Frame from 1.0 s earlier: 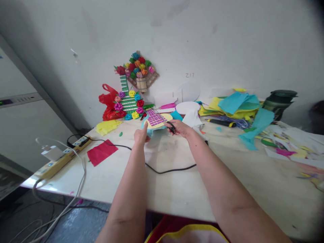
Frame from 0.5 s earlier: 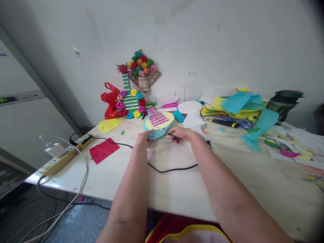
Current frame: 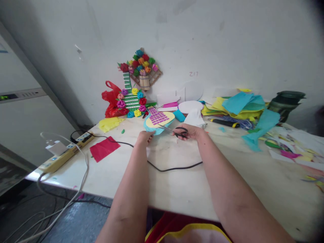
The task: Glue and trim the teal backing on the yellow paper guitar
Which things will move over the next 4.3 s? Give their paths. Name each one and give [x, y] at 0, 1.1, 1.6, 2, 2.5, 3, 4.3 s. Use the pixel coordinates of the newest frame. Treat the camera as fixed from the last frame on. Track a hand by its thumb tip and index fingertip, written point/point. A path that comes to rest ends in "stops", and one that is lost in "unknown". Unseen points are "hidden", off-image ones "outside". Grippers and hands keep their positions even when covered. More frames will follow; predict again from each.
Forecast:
black-handled scissors: [175, 132] [171, 135] [168, 134] [168, 134] [163, 135] [163, 135] [157, 136]
right hand: [172, 131]/[173, 136] [168, 135]/[170, 140] [167, 136]/[168, 139] [166, 136]/[167, 139] [160, 135]/[163, 139] [160, 137]/[162, 140] [151, 134]/[156, 139]

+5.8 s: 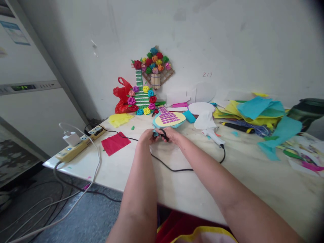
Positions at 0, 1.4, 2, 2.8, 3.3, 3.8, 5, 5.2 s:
black-handled scissors: [161, 133] [190, 136] [190, 129] [193, 131] [193, 131] [191, 131] [198, 127] [192, 127]
small teal paper scrap: hidden [160, 124] [176, 127] [219, 117] [271, 134] [262, 135] stops
right hand: [154, 130]/[160, 136] [192, 141]/[188, 139] [189, 131]/[192, 128] [219, 120]/[217, 122] [247, 123]/[246, 122] [191, 126]/[192, 125] [189, 120]/[190, 123] [184, 123]/[186, 122]

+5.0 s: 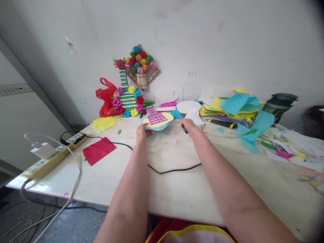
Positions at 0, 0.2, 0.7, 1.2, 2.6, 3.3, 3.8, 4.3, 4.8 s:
black-handled scissors: [183, 127] [178, 127] [176, 129] [168, 124] [183, 127] [175, 137] stops
left hand: [146, 126]/[148, 123] [147, 126]/[150, 124] [150, 127]/[152, 122] [154, 128]/[157, 123] [156, 127]/[157, 125] [155, 125]/[156, 124] [155, 126]/[156, 124] stops
right hand: [176, 120]/[177, 123] [171, 124]/[173, 122] [170, 127]/[168, 125] [164, 125]/[164, 124] [167, 123]/[170, 126] [164, 132]/[168, 132] stops

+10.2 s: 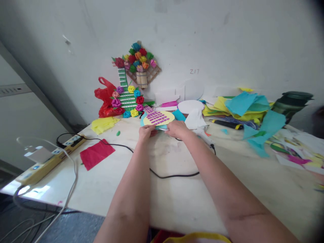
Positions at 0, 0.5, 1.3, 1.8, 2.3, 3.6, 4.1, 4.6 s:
black-handled scissors: [177, 138] [175, 139] [175, 139] [175, 139] [174, 140] [178, 131] [177, 133] [183, 132]
right hand: [166, 131]/[169, 129] [166, 131]/[168, 130] [165, 131]/[168, 130] [165, 131]/[167, 131] [164, 131]/[166, 130] [167, 124]/[171, 122] [169, 129]/[166, 126] [171, 128]/[172, 131]

